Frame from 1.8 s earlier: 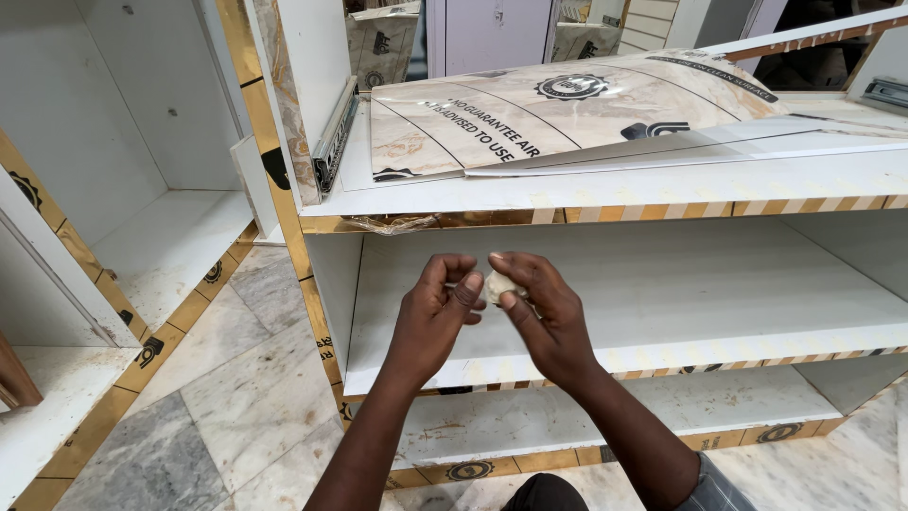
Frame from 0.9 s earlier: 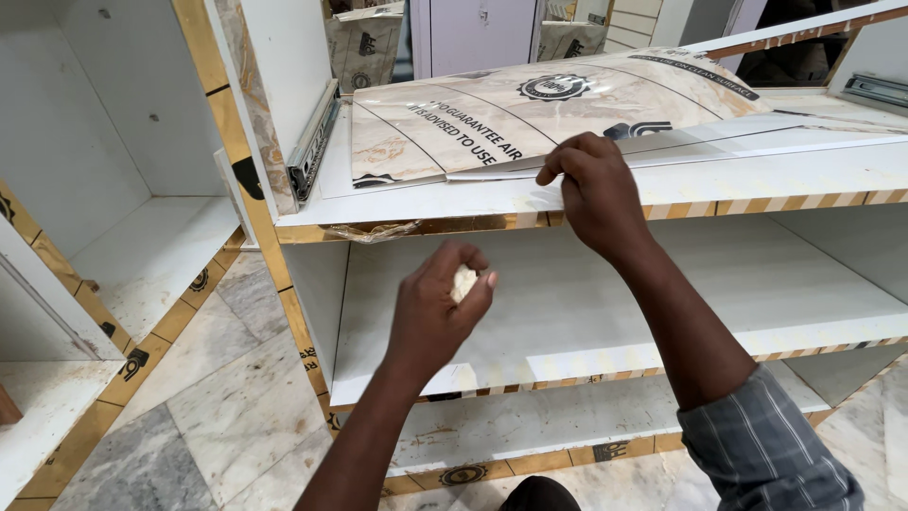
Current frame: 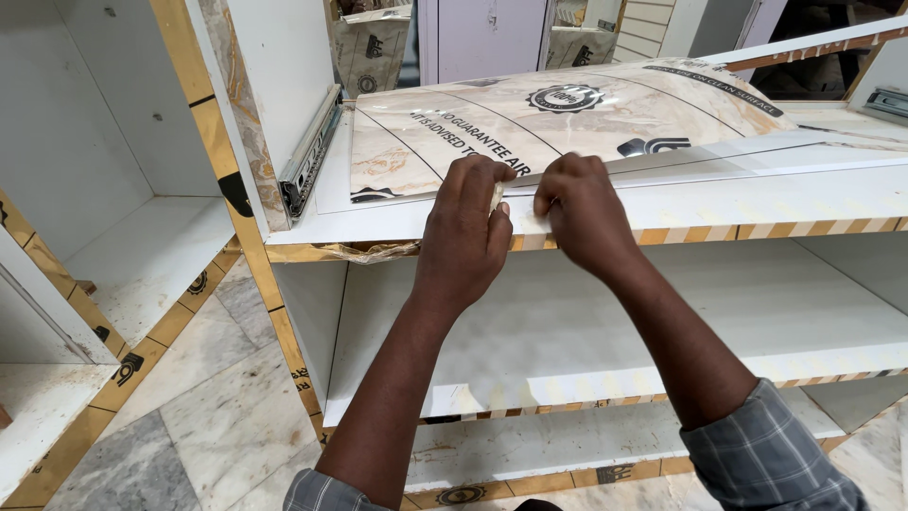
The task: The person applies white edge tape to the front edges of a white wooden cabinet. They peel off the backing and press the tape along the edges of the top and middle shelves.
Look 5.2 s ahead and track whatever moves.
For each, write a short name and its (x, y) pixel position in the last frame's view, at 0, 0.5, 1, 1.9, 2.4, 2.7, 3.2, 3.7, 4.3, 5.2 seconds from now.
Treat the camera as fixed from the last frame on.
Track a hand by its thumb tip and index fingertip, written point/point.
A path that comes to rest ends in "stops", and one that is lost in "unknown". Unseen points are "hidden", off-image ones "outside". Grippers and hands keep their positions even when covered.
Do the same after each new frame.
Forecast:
ball of wadded white masking tape: (497, 196) (497, 193) (497, 192) (484, 180) (488, 185) (485, 184) (463, 296) (488, 317) (497, 336) (526, 349)
strip of white masking tape: (522, 236) (522, 236) (533, 232) (535, 224) (533, 268) (514, 265) (500, 344) (496, 343) (502, 329) hidden
left hand: (503, 209)/(507, 171) (503, 212)/(507, 171) (503, 209)/(507, 172) (515, 211)/(521, 193) (512, 240)/(514, 209) (510, 230)/(511, 203) (477, 311)/(473, 265) (463, 314)/(492, 293) (510, 355)/(511, 309) (524, 375)/(527, 313)
right hand: (554, 207)/(542, 213) (547, 206)/(533, 208) (536, 210)/(546, 209) (542, 208)/(551, 210) (532, 285)/(543, 285) (507, 290)/(508, 282) (506, 352)/(514, 336) (522, 331)/(535, 312) (518, 325)/(522, 312) (520, 307)/(504, 311)

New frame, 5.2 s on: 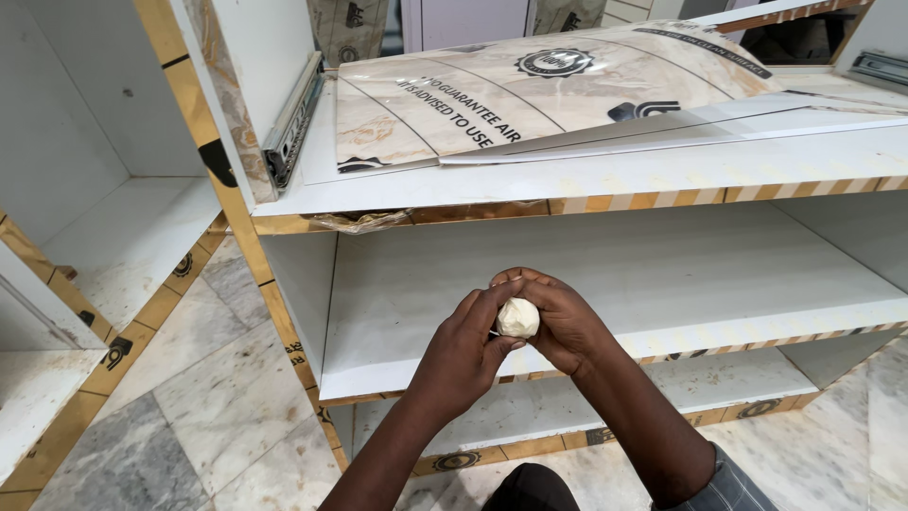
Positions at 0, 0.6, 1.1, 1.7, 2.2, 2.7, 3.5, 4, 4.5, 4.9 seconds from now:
ball of wadded white masking tape: (518, 318) (491, 298) (517, 286) (520, 277) (508, 189) (511, 179) (515, 166) (525, 171) (501, 231) (480, 284)
strip of white masking tape: (575, 204) (575, 204) (575, 204) (575, 204) (573, 191) (578, 184) (584, 205) (579, 231) (530, 263) (504, 280)
left hand: (517, 343)/(518, 283) (487, 319)/(509, 276) (535, 303)/(521, 266) (529, 261)/(537, 267) (545, 187)/(524, 171) (533, 181)/(538, 161) (547, 204)/(540, 180) (546, 198)/(537, 195) (522, 203)/(544, 164) (491, 308)/(491, 254)
right hand: (512, 278)/(495, 281) (614, 187)/(590, 186) (582, 171)/(569, 178) (576, 175)/(563, 176) (565, 177)/(570, 175) (570, 153)/(575, 159) (564, 205)/(572, 199) (566, 247)/(572, 243) (514, 242)/(516, 222) (490, 302)/(492, 278)

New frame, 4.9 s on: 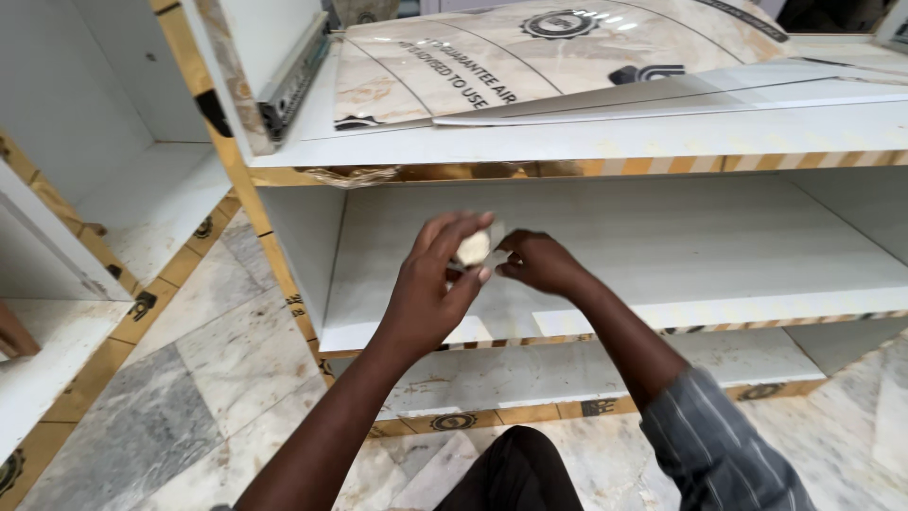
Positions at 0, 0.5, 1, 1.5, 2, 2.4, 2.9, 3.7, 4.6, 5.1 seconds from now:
ball of wadded white masking tape: (474, 247) (446, 306) (442, 317) (455, 319) (465, 331) (464, 335) (448, 352) hidden hidden hidden
strip of white masking tape: (498, 244) (457, 341) (467, 316) (484, 314) (501, 326) hidden hidden hidden hidden hidden
strip of white masking tape: hidden (611, 165) (611, 165) (611, 165) (611, 165) (611, 165) (611, 165) (611, 165) (611, 159) (614, 144)
left hand: (483, 271)/(486, 219) (396, 298)/(450, 282) (446, 313)/(459, 294) (436, 304)/(455, 304) (440, 306)/(444, 306) (477, 351)/(468, 319) (479, 347)/(468, 353) (536, 224)/(545, 173) (547, 210)/(540, 181) (548, 207)/(543, 182)
right hand: (489, 270)/(493, 247) (493, 333)/(492, 336) (489, 309)/(487, 315) (480, 319)/(478, 317) (488, 341)/(492, 323) (488, 348)/(478, 345) (472, 348)/(473, 322) (630, 139)/(608, 141) (607, 143)/(611, 141) (610, 131)/(615, 120)

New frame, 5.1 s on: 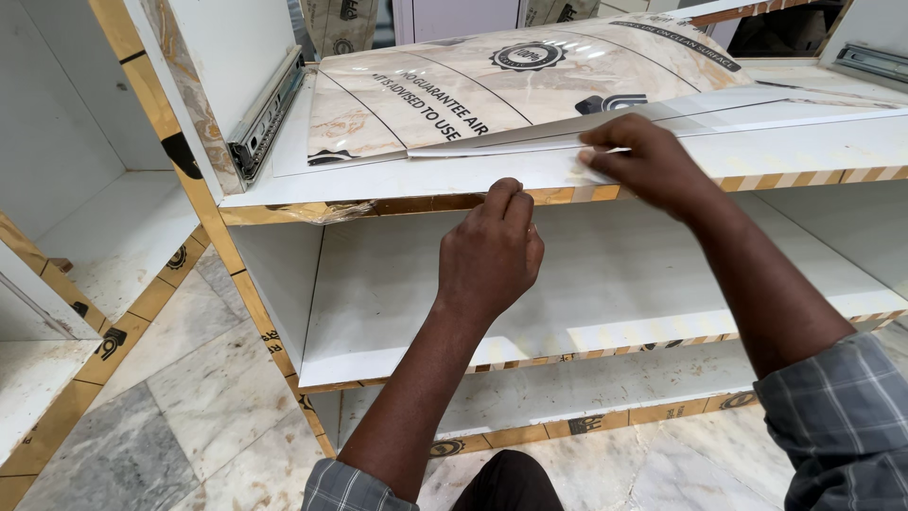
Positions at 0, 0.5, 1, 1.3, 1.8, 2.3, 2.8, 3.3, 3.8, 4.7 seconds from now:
ball of wadded white masking tape: hidden hidden hidden hidden hidden (456, 304) (468, 314) (473, 329) (486, 343) hidden
strip of white masking tape: (585, 173) (587, 184) (584, 192) (584, 216) (531, 279) (491, 326) (483, 321) (498, 335) (507, 343) hidden
left hand: (526, 231)/(520, 206) (526, 240)/(543, 197) (515, 227)/(563, 187) (516, 222)/(565, 184) (522, 246)/(556, 201) (444, 299)/(458, 282) (481, 324)/(472, 295) (464, 319)/(466, 298) (465, 319)/(473, 312) (516, 306)/(514, 344)
right hand: (581, 156)/(586, 145) (600, 158)/(600, 167) (608, 186)/(609, 194) (590, 228)/(592, 228) (522, 247)/(522, 246) (534, 322)/(536, 316) (515, 328)/(511, 327) (502, 337)/(506, 332) (496, 356)/(510, 334) (526, 345)/(524, 313)

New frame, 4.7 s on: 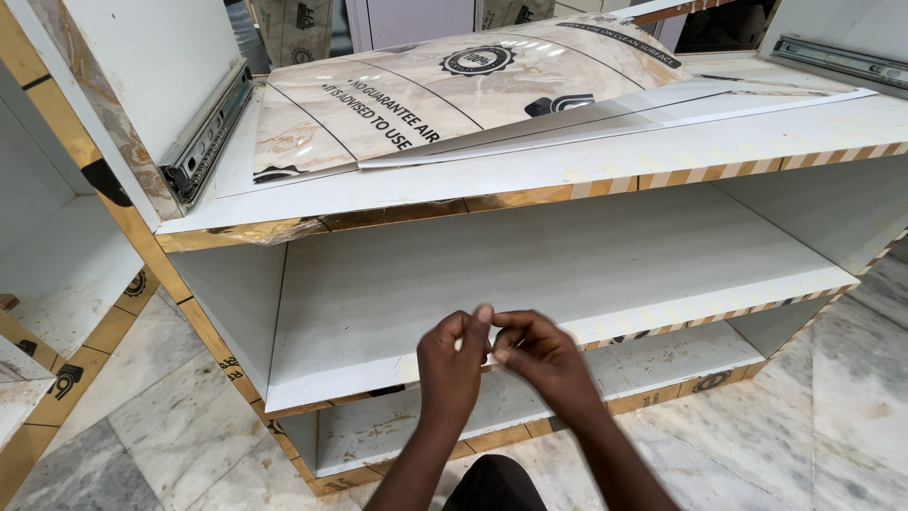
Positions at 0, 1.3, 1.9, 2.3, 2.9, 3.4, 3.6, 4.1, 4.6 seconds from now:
strip of white masking tape: (580, 190) (580, 190) (576, 186) (579, 182) (572, 183) (579, 192) (581, 214) (525, 260) (480, 296)
left hand: (485, 310)/(487, 348) (529, 219)/(536, 187) (526, 223)/(537, 186) (528, 223)/(538, 185) (533, 195)/(538, 194) (553, 187)/(541, 186) (553, 186)/(540, 183) (549, 188)/(537, 189) (427, 318)/(437, 315)
right hand: (499, 348)/(495, 316) (586, 161)/(578, 162) (573, 169)/(580, 164) (580, 160)/(583, 162) (569, 171)/(574, 168) (595, 190)/(598, 195) (591, 223)/(598, 224) (544, 230)/(540, 213) (487, 303)/(491, 297)

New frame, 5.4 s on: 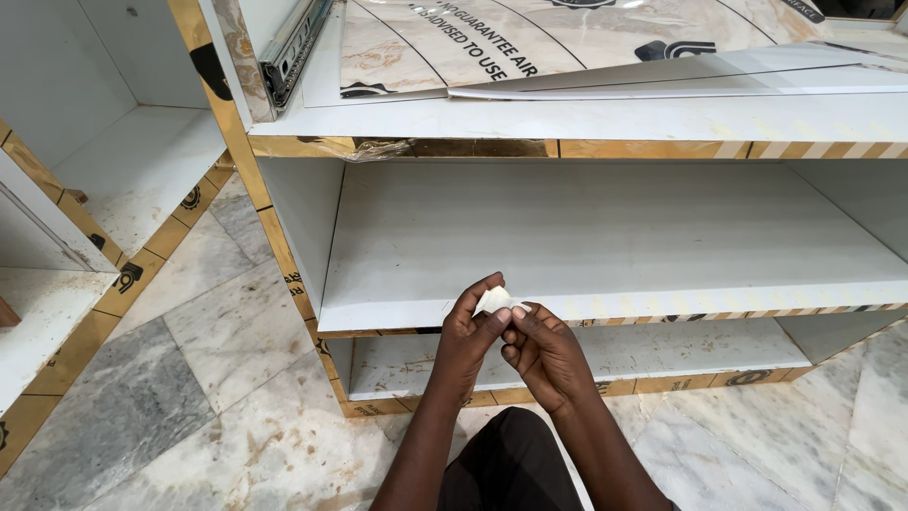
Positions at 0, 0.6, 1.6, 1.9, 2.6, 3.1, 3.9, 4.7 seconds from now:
ball of wadded white masking tape: (494, 301) (493, 303) (505, 317) (508, 331) hidden hidden hidden hidden
strip of white masking tape: (508, 302) (512, 309) (526, 325) hidden hidden hidden hidden hidden
left hand: (507, 311)/(500, 278) (477, 295)/(494, 285) (484, 304)/(494, 303) (530, 351)/(519, 314) (538, 343)/(547, 361) (659, 219)/(670, 194) (650, 182)/(665, 169) (649, 179)/(665, 166)
right hand: (520, 307)/(518, 311) (518, 313)/(521, 313) (508, 335)/(523, 309) (504, 349)/(521, 308) (526, 388)/(524, 320) (740, 131)/(722, 118) (709, 128)/(696, 124) (702, 122)/(700, 110)

